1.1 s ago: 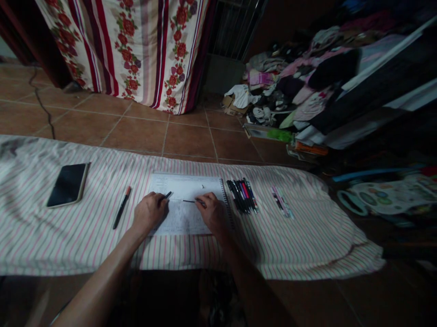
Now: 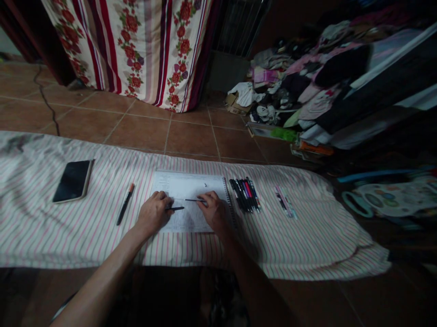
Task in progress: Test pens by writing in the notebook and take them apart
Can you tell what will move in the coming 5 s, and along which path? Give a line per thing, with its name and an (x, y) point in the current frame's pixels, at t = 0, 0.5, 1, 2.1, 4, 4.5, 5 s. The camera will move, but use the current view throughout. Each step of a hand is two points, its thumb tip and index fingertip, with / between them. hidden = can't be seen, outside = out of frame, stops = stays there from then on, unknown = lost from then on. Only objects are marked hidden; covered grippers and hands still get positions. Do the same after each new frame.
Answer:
black pen barrel: (174, 209) (174, 210) (175, 209) (184, 218) hidden outside hidden
left hand: (171, 211)/(172, 205) (171, 213)/(172, 206) (174, 202)/(174, 204) (179, 221)/(179, 222) unknown
right hand: (198, 202)/(196, 198) (202, 199)/(200, 197) (211, 194)/(209, 196) (197, 233)/(197, 215) unknown

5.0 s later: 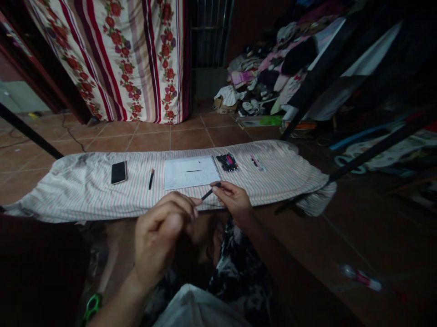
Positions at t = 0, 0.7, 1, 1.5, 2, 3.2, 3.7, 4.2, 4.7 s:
black pen barrel: (207, 194) (191, 184) (186, 175) (179, 171) (180, 171) (178, 175) (182, 183) (187, 189) (188, 191)
thin pen ink refill: (193, 171) (193, 171) (193, 171) (193, 171) (193, 171) (196, 165) (205, 160) (203, 163) (202, 166)
left hand: (190, 212)/(198, 217) (189, 188)/(192, 187) (185, 178)/(187, 175) (180, 174)/(180, 173) (180, 173)/(180, 172) (179, 178)/(179, 176) (184, 184)/(184, 181) (188, 191)/(190, 185) (189, 194)/(192, 187)
right hand: (212, 188)/(211, 187) (198, 182)/(197, 177) (201, 173)/(199, 173) (197, 169)/(195, 170) (195, 171)/(195, 172) (196, 165)/(193, 164) (208, 154)/(205, 156) (211, 153)/(208, 160) (211, 156)/(206, 159)

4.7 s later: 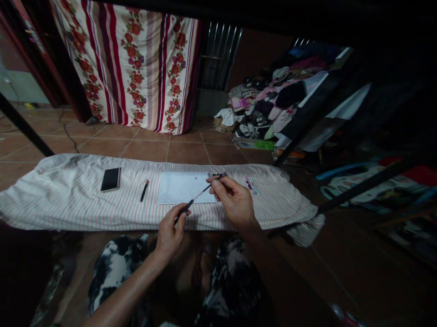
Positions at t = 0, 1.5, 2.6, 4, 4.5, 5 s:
black pen barrel: (184, 211) (183, 208) (181, 198) (183, 210) (188, 214) (189, 217)
small pen tip cone: (196, 177) (196, 177) (198, 174) (199, 191) (199, 199) (201, 202)
left hand: (185, 214)/(188, 207) (186, 211)/(186, 205) (184, 197)/(184, 197) (187, 211)/(188, 209) (191, 216)/(192, 212) (192, 220)/(194, 215)
right hand: (213, 181)/(207, 183) (203, 195)/(199, 192) (196, 176)/(196, 178) (200, 190)/(199, 190) (200, 195)/(199, 194) (204, 197)/(203, 196)

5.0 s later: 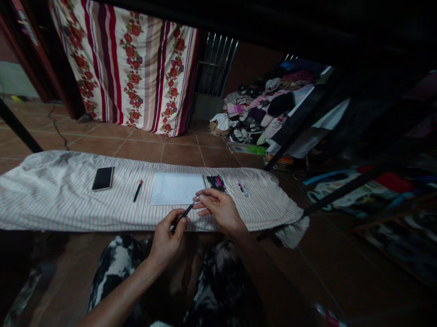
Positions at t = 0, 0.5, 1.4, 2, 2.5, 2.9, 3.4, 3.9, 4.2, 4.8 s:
right hand: (198, 196)/(197, 196) (194, 200)/(193, 198) (189, 205)/(189, 203) (188, 205)/(189, 205) (188, 206)/(190, 210) (187, 208)/(188, 206) (189, 209)/(189, 207) (187, 211)/(185, 203) (189, 210)/(185, 208) (189, 211)/(184, 204)

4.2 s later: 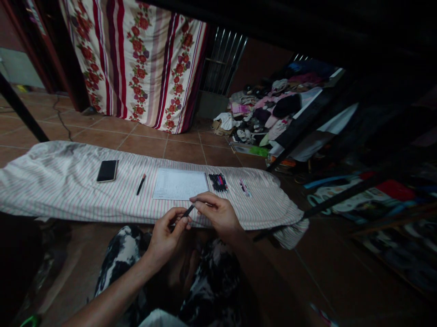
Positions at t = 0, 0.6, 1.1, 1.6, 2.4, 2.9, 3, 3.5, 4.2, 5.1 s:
black pen barrel: (185, 214) (185, 215) (185, 214) (186, 215) (187, 216) (185, 214) (184, 214) (184, 219) (180, 220) (198, 193)
small pen tip cone: hidden hidden hidden hidden hidden hidden hidden hidden (184, 197) (186, 179)
left hand: (188, 217)/(189, 214) (188, 218)/(188, 214) (188, 218)/(189, 214) (189, 219)/(190, 215) (190, 220)/(191, 217) (187, 218)/(188, 216) (186, 218)/(187, 216) (192, 216)/(190, 214) (187, 212)/(185, 212) (189, 198)/(191, 199)
right hand: (195, 204)/(191, 202) (194, 205)/(190, 198) (194, 205)/(192, 203) (195, 207)/(192, 202) (193, 207)/(193, 206) (192, 206)/(190, 204) (191, 207)/(189, 204) (192, 201)/(189, 199) (195, 207)/(192, 194) (196, 199)/(193, 192)

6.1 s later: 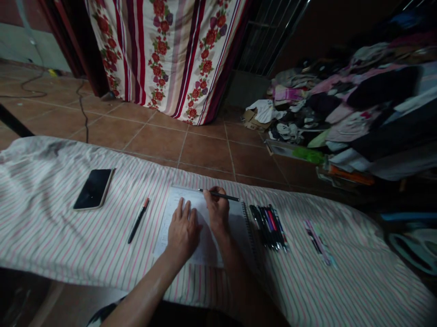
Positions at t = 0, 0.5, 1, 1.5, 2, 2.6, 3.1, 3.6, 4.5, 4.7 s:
black pen barrel: (221, 195) (208, 197) (205, 198) (206, 199) (205, 199) (209, 199) (205, 199) (221, 199) (355, 257) (352, 254)
small pen tip cone: (201, 190) (193, 190) (191, 192) (193, 191) (191, 192) (193, 191) (190, 195) (204, 190) hidden hidden
left hand: (196, 224)/(197, 211) (195, 222)/(194, 208) (193, 221)/(194, 207) (193, 221)/(194, 207) (193, 221)/(194, 207) (193, 221)/(194, 208) (192, 221)/(195, 206) (194, 220)/(195, 210) (206, 236)/(205, 223) (208, 238)/(207, 226)
right hand: (206, 189)/(209, 191) (195, 191)/(194, 191) (193, 194)/(192, 194) (195, 194)/(193, 193) (194, 195)/(192, 194) (196, 193)/(194, 194) (194, 195)/(191, 196) (208, 190)/(207, 190) (345, 270)/(339, 263) (349, 271)/(350, 263)

